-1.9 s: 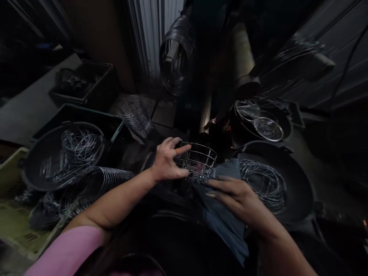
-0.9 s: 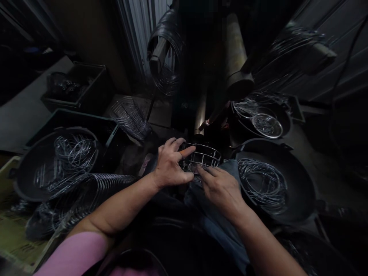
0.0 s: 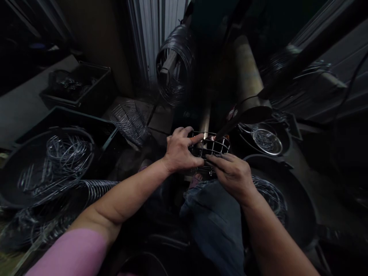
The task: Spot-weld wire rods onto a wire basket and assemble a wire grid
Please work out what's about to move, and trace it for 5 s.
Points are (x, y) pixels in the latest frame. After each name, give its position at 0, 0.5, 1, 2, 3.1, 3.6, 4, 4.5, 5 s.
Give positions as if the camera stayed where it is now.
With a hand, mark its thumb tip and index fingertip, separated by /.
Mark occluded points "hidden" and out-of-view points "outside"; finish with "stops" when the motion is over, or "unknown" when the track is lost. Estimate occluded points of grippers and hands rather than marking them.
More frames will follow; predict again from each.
oval wire basket: (207, 153) (206, 144) (205, 144) (201, 179) (218, 156) (215, 148) (213, 143) (211, 140) (196, 176)
left hand: (201, 159)/(204, 136) (205, 150)/(205, 130) (205, 146)/(205, 125) (185, 190)/(187, 153) (200, 161)/(201, 129) (202, 152)/(201, 122) (202, 147)/(199, 118) (197, 155)/(185, 132) (186, 189)/(185, 153)
right hand: (213, 160)/(205, 157) (211, 149)/(206, 147) (215, 167)/(213, 158) (193, 193)/(189, 196) (214, 160)/(206, 156) (213, 149)/(208, 144) (219, 164)/(215, 156) (208, 193)/(203, 181) (196, 195)/(189, 195)

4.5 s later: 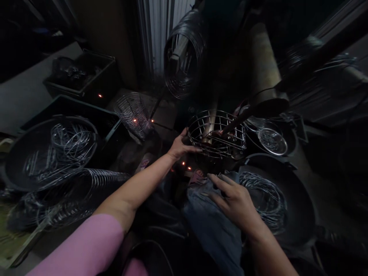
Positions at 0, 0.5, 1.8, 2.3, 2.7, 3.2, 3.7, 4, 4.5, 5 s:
oval wire basket: (216, 136) (200, 169) (212, 150) (211, 140) (209, 153) (206, 171) (211, 164) (214, 159) (213, 149) (210, 142)
left hand: (201, 150)/(190, 126) (189, 182)/(190, 146) (204, 154)/(206, 124) (206, 143)/(205, 116) unknown
right hand: (211, 188)/(206, 175) (200, 188)/(193, 187) (218, 152)/(211, 149) (233, 148)/(229, 137) (214, 180)/(211, 169) (199, 182)/(194, 184) (213, 175)/(205, 168) (217, 170)/(208, 164) (219, 156)/(211, 153) (218, 145)/(213, 144)

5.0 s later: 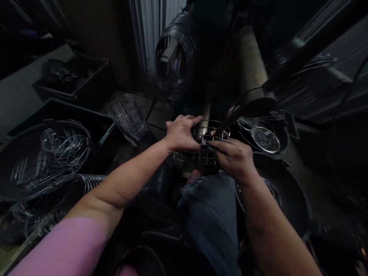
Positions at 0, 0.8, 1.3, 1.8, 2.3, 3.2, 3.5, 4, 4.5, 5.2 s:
oval wire basket: (204, 143) (202, 136) (196, 165) (204, 168) (212, 157) (214, 149) (211, 151) (210, 138) (209, 136) (198, 175)
left hand: (198, 148)/(203, 120) (196, 143)/(197, 110) (179, 174)/(179, 138) (189, 177)/(190, 142) (194, 164)/(196, 133) (196, 154)/(198, 124) (197, 153)/(197, 123) (200, 142)/(197, 113) (193, 150)/(182, 123) (192, 186)/(193, 148)
right hand: (212, 146)/(207, 145) (201, 186)/(194, 175) (188, 194)/(182, 191) (205, 183)/(197, 173) (212, 168)/(203, 163) (212, 154)/(204, 151) (213, 152)/(206, 148) (231, 155)/(231, 142) (211, 197)/(211, 176) (200, 190)/(192, 187)

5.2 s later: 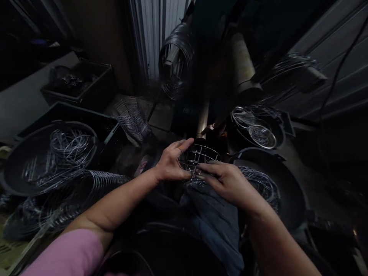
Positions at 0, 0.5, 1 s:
oval wire basket: (199, 163) (202, 156) (204, 149)
left hand: (194, 173)/(194, 140) (197, 167)/(196, 135) (196, 159)/(195, 129)
right hand: (201, 174)/(195, 172) (209, 172)/(199, 160) (209, 163)/(202, 155)

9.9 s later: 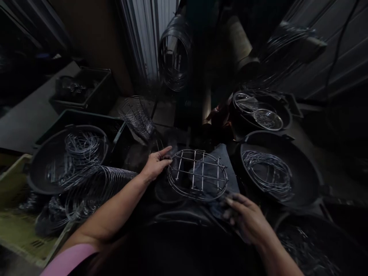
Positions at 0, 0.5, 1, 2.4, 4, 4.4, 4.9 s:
left hand: (174, 161)/(171, 147) (172, 163)/(172, 142) (173, 166)/(177, 147) (176, 158)/(178, 146) (172, 167)/(174, 156) (168, 168)/(171, 156) (169, 172)/(172, 160)
right hand: (226, 197)/(228, 197) (227, 177)/(229, 168) (225, 181)/(221, 172) (220, 158)/(218, 150) unknown

